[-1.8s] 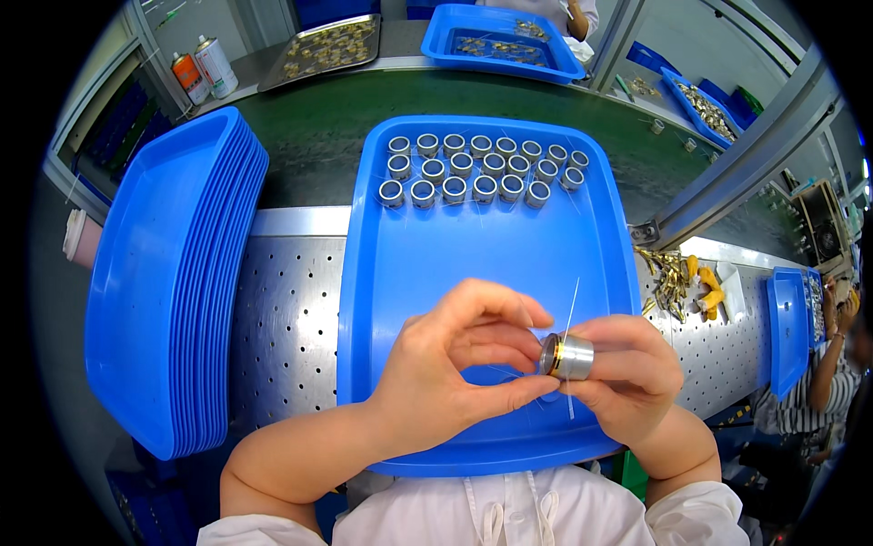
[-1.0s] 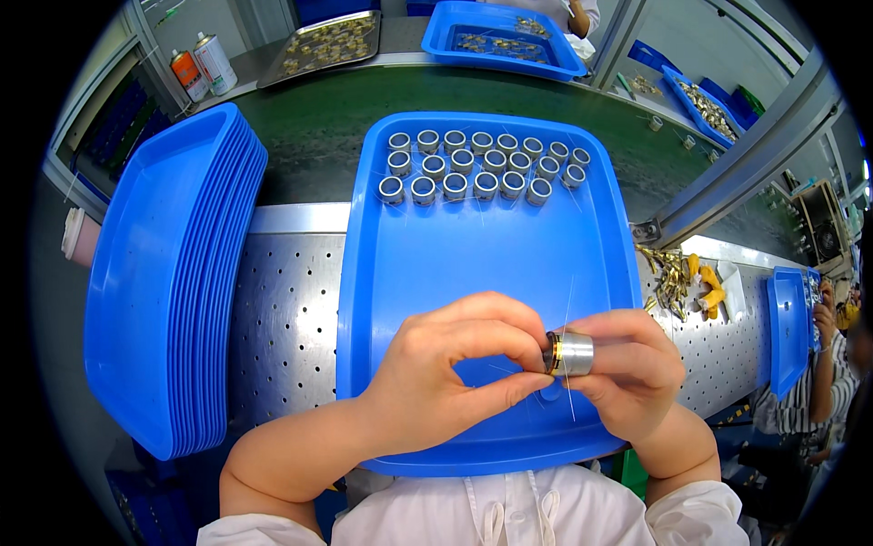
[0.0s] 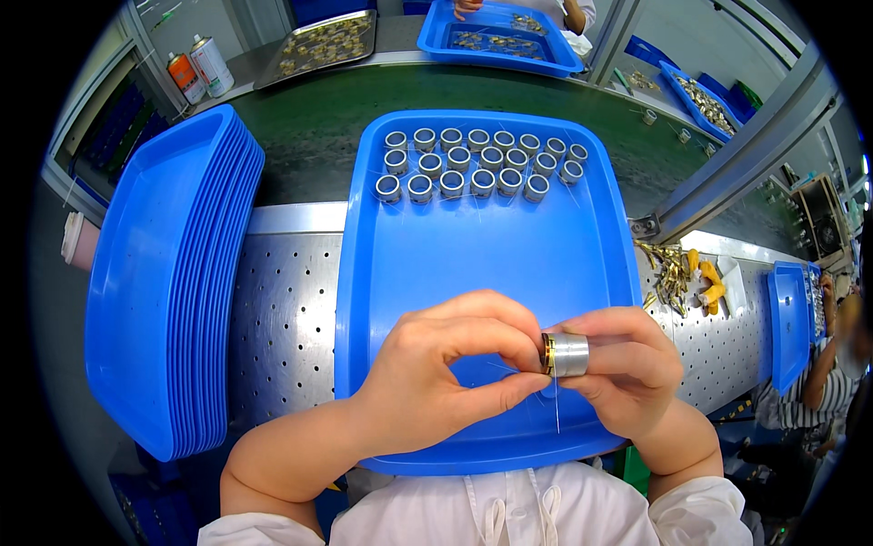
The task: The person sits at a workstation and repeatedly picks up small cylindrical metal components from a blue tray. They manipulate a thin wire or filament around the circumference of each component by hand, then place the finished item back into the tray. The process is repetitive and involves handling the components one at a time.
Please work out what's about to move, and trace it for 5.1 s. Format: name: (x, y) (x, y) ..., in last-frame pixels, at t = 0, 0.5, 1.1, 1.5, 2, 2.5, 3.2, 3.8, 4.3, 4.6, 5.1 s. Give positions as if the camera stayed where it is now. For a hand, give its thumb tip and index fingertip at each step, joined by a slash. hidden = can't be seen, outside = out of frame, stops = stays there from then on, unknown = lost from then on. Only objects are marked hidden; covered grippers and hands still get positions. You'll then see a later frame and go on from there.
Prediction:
silver metal cylinder: (567, 355) (571, 355) (564, 350) (560, 350) (561, 346) (567, 342) (712, 251) (739, 317) (732, 308) (765, 347) (643, 425)
thin wire loop with brass piece: (550, 355) (552, 351) (546, 343) (541, 345) (542, 341) (543, 337) (512, 354) (490, 399) stops
left hand: (526, 393)/(532, 371) (531, 391)/(546, 322) (530, 378)/(537, 352) (526, 380)/(529, 360) (526, 378)/(532, 353) (528, 372)/(531, 355) (487, 367)/(512, 341) (487, 480)/(510, 459) (478, 480)/(509, 453) (472, 487)/(503, 466) (452, 436)/(467, 442)
right hand: (555, 383)/(565, 362) (558, 381)/(572, 361) (552, 380)/(566, 352) (551, 377)/(563, 354) (551, 377)/(565, 349) (558, 372)/(571, 346) (727, 269)/(715, 237) (747, 320)/(747, 316) (742, 308)/(738, 299) (770, 355)/(772, 340) (631, 426)/(637, 422)

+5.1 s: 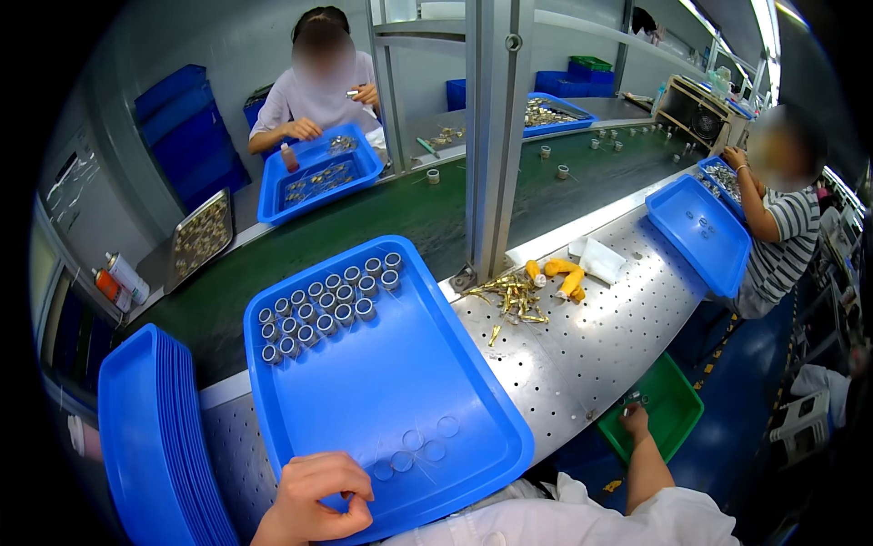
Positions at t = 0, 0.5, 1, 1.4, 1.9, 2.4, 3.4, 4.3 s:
silver metal cylinder with gold band: (432, 176) (432, 176) (432, 176) (434, 176) (546, 222) (327, 415) (340, 418) (340, 414)
left hand: (357, 496)/(364, 496) (373, 479)/(375, 477) (406, 508)/(412, 504) (407, 515)/(415, 504) (415, 537)/(428, 532) (370, 427)/(354, 410) (376, 441)/(360, 404) (375, 432)/(356, 398)
right hand: (622, 415)/(626, 408) (672, 279)/(671, 272) (465, 189)/(458, 176) (447, 179)/(448, 174) (576, 219)/(569, 228) (397, 420)/(393, 407) (395, 437)/(385, 423) (407, 422)/(386, 405)

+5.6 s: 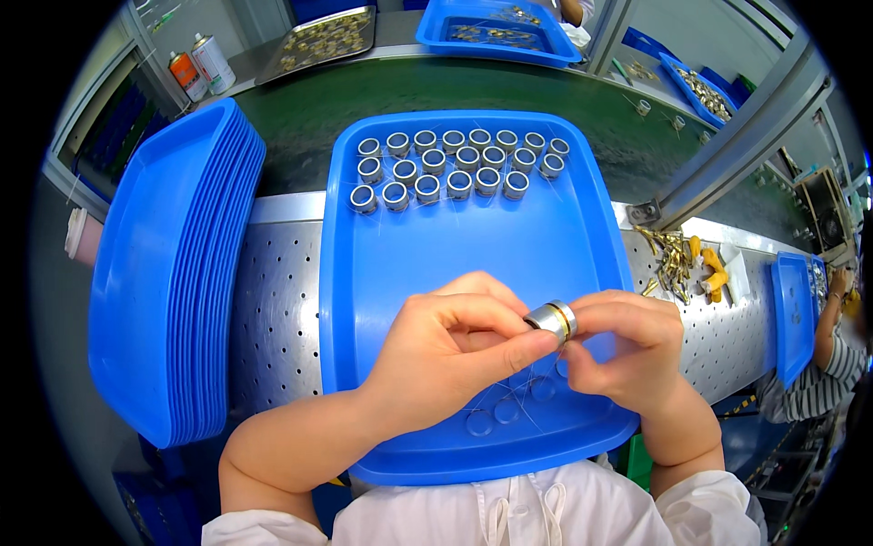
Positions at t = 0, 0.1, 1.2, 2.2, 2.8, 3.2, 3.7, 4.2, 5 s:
left hand: (539, 352)/(537, 345) (541, 356)/(539, 350) (541, 371)/(546, 348) (537, 362)/(549, 341) (533, 362)/(546, 342) (533, 357)/(549, 333) (529, 370)/(547, 336) (524, 371)/(538, 344) (534, 364)/(546, 347)

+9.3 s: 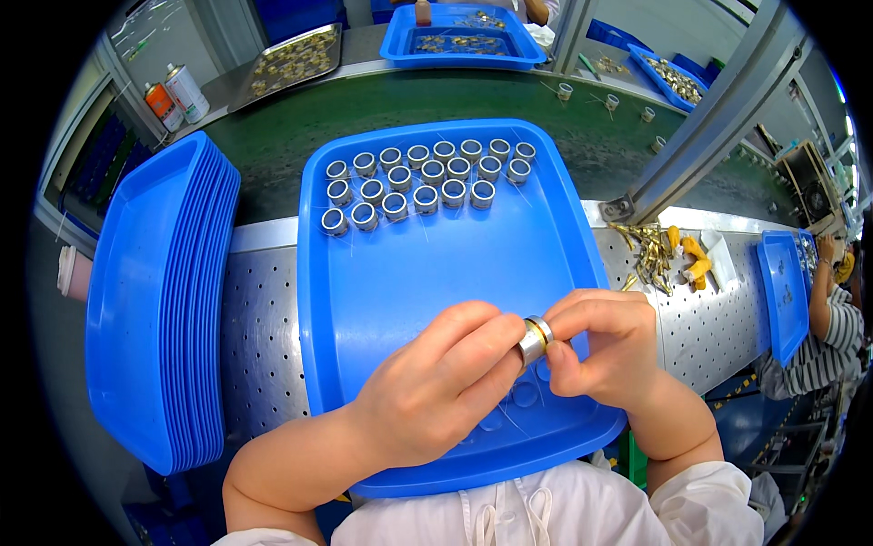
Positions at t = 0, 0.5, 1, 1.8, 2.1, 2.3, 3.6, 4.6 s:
silver metal cylinder with gold band: (532, 339) (520, 329) (525, 337) (528, 339) (525, 334) (517, 326) (525, 347) (526, 333)
left hand: (506, 377)/(521, 351) (508, 364)/(513, 341) (510, 370)/(517, 351) (504, 372)/(519, 346) (501, 367)/(514, 342) (497, 353)/(505, 330) (494, 368)/(504, 343) (497, 360)/(504, 337)
right hand: (538, 349)/(544, 338) (532, 345)/(539, 330) (534, 348)/(546, 338) (536, 346)/(545, 338) (536, 342)/(541, 330) (541, 334)/(546, 303) (524, 378)/(535, 361) (525, 364)/(532, 341)

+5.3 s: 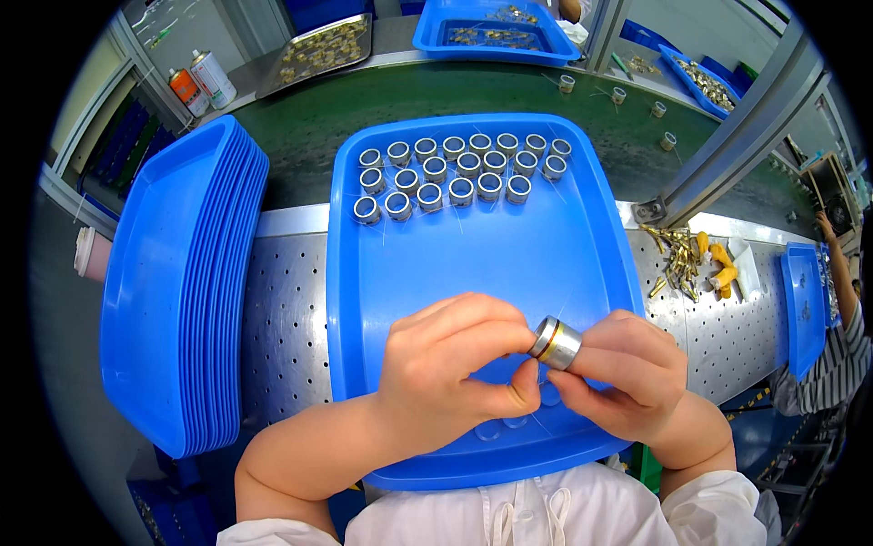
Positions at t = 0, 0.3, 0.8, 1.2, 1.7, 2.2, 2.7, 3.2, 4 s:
right hand: (551, 373)/(565, 360) (551, 373)/(564, 355) (547, 375)/(560, 358) (552, 370)/(563, 350) (550, 373)/(561, 357) (549, 370)/(560, 356) (556, 360)/(564, 340) stops

